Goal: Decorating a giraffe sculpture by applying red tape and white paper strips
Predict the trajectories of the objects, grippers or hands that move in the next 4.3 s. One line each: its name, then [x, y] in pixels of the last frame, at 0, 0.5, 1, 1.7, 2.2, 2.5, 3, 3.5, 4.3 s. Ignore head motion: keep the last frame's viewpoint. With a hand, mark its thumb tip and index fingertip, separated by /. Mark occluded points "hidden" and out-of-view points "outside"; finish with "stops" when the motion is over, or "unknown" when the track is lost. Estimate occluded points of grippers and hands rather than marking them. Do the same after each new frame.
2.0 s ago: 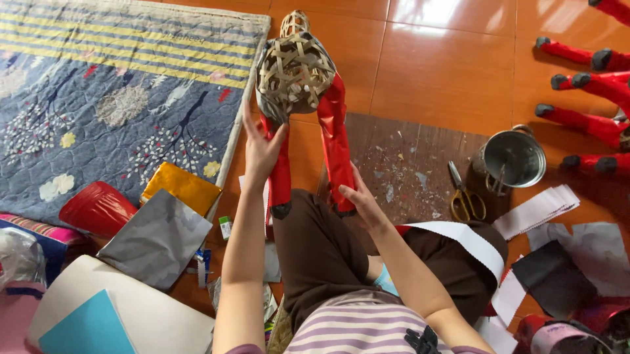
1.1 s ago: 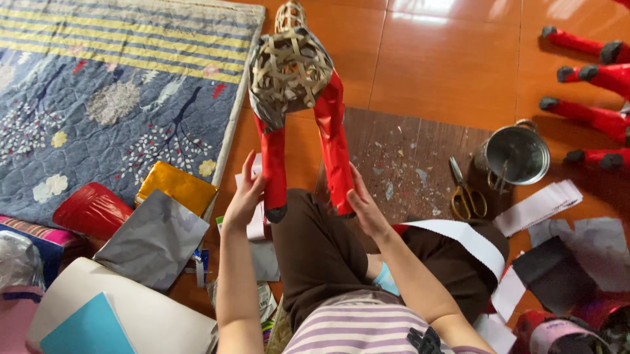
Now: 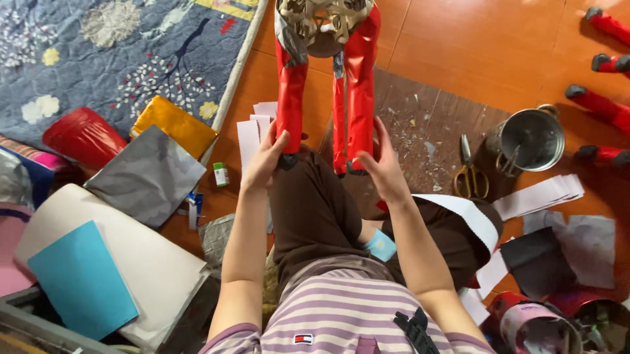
woven bamboo giraffe sculpture with red legs: [325, 41] [328, 57] [327, 59] [325, 64] [324, 72] [319, 53] [312, 29] [318, 19] [323, 12]
red and white paper strip: [463, 209] [463, 209] [463, 209] [463, 209] [463, 209] [463, 209] [463, 209] [463, 209] [461, 227]
left hand: [284, 127]/[277, 114] [308, 140]/[281, 112] [314, 108]/[278, 47] [300, 119]/[280, 51] [299, 121]/[281, 52] [305, 102]/[263, 37] [291, 130]/[262, 96] [279, 109]/[266, 88] [408, 202]/[408, 202]
right hand: [364, 151]/[377, 116] [375, 176]/[388, 142] [352, 183]/[365, 154] [338, 192]/[350, 164] [324, 199]/[326, 182] [333, 184]/[340, 160] [322, 163]/[343, 121] [339, 143]/[355, 105] [403, 193]/[412, 177]

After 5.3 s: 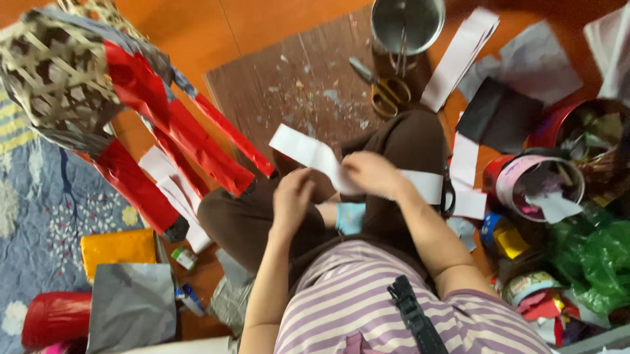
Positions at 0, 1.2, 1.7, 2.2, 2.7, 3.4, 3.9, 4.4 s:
red and white paper strip: [325, 159] [302, 170] [288, 121] [310, 128] [300, 128] [291, 128] [296, 125] [295, 125]
red and white paper strip: hidden [364, 238] [321, 146] [309, 121] [304, 109] [264, 116] [266, 105] hidden
pair of thin glue sticks: [403, 47] [403, 47] [403, 47] [424, 47] [396, 56] [375, 68] [322, 100] [282, 75]
left hand: [310, 182]/[309, 171] [297, 160]/[304, 155] [312, 156]/[295, 140] [314, 167]/[306, 161] [304, 163]/[296, 162] [303, 168]/[299, 160] [316, 159]/[308, 154] [313, 167]/[307, 157]
right hand: [347, 173]/[342, 171] [344, 125]/[340, 130] [298, 121]/[283, 109] [432, 61]/[435, 48] [410, 83]/[402, 80] [389, 95]/[379, 90] [352, 132]/[349, 121] [305, 102]/[301, 97]

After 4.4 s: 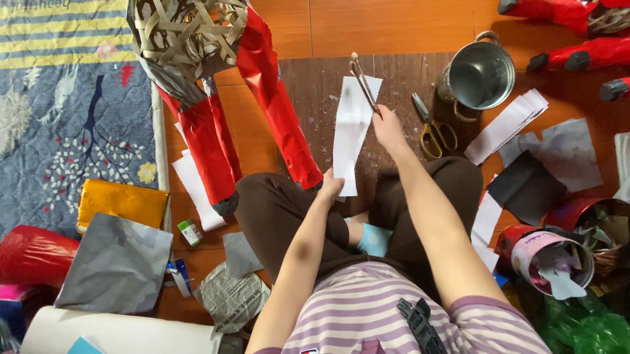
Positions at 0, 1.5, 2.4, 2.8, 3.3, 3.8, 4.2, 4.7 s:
red and white paper strip: [349, 136] [351, 123] [362, 119] [380, 113] [345, 133] [280, 234] [245, 79] [237, 95]
pair of thin glue sticks: [365, 87] [374, 182] [473, 138] [481, 98] [504, 120] stops
left hand: [347, 181]/[342, 169] [346, 133]/[351, 132] [351, 116]/[355, 108] [379, 119]/[369, 109] [336, 147]/[318, 115] [233, 229]/[239, 225] [180, 132]/[178, 136] [157, 107]/[147, 107]
right hand: [373, 119]/[369, 112] [402, 225]/[395, 202] [480, 159]/[488, 146] [489, 108]/[502, 99] [398, 165]/[400, 166] [315, 245]/[327, 246] [252, 61]/[257, 59] [254, 67]/[257, 66]

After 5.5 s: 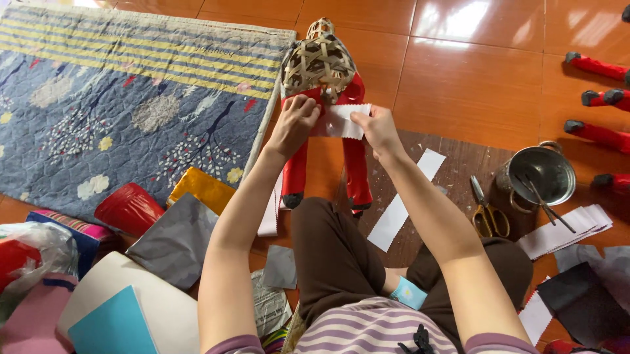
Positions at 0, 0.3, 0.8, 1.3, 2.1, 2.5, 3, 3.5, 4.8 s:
woven bamboo giraffe sculpture with red legs: [321, 81] [318, 81] [329, 75] [329, 81] [324, 104] [321, 104] [322, 103] [310, 98] [310, 98]
red and white paper strip: [337, 120] [337, 117] [310, 94] [301, 98] [303, 123] [301, 122] [295, 122] [283, 120] [283, 120]
red and white paper strip: [400, 206] [400, 206] [400, 206] [400, 206] [400, 206] [400, 206] [400, 206] [433, 197] [422, 188]
pair of thin glue sticks: [546, 206] [546, 206] [546, 206] [546, 206] [546, 206] [546, 206] [546, 206] [546, 206] [488, 184]
left hand: [319, 111]/[318, 108] [319, 109]/[316, 116] [305, 105]/[301, 95] [279, 95]/[284, 93] [281, 116]/[281, 103] [274, 96]/[286, 106] [286, 188]/[297, 185] [401, 235]/[394, 222] [395, 221]/[393, 217]
right hand: [350, 117]/[348, 118] [340, 110]/[340, 111] [301, 81]/[303, 91] [313, 107]/[322, 88] [309, 118]/[301, 117] [307, 120]/[300, 120] [301, 114]/[306, 107] [487, 192]/[496, 186] [485, 215]/[483, 206]

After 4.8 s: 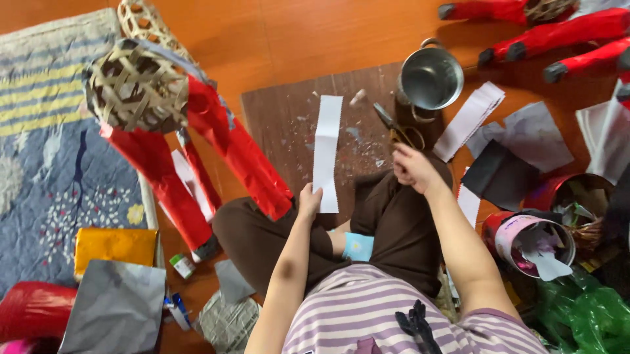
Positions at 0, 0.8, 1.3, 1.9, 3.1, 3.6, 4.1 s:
red and white paper strip: [326, 153] [316, 153] [318, 157] [315, 135] [313, 149] [227, 139] [144, 197]
pair of thin glue sticks: [384, 122] [326, 175] [329, 121] [369, 157] [413, 135] stops
left hand: [322, 188]/[319, 184] [319, 192]/[318, 187] [319, 181]/[322, 178] [302, 131]/[310, 125] [324, 148]/[311, 134] [188, 157]/[210, 145] [156, 181]/[201, 178]
right hand: [392, 155]/[389, 144] [351, 201]/[341, 178] [350, 155]/[342, 131] [391, 206]/[387, 186] [335, 159]/[335, 154] [248, 137]/[247, 135] [189, 184]/[195, 186]

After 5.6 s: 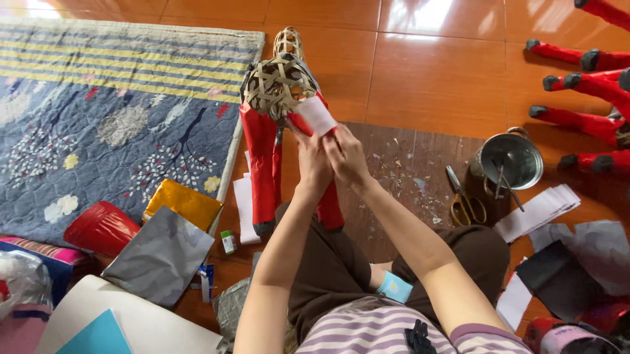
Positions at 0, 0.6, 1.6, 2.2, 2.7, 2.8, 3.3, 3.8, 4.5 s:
woven bamboo giraffe sculpture with red legs: [282, 100] [286, 102] [280, 107] [285, 113] [285, 111] [285, 111] [280, 110] stops
red and white paper strip: [312, 118] [310, 125] stops
left hand: [328, 130]/[321, 121] [330, 143]/[315, 111] [325, 147]/[288, 114] [339, 190]/[299, 164] [339, 190]/[298, 162] [339, 189]/[300, 163] [326, 198]/[310, 175] [326, 200]/[315, 181] [326, 198]/[319, 181]
right hand: [323, 138]/[324, 119] [327, 107]/[323, 116] [316, 93]/[315, 100] [294, 124]/[321, 83] [290, 127]/[325, 85] [291, 137]/[317, 90] [338, 116]/[340, 110] [314, 127]/[319, 120] [323, 111]/[323, 109]

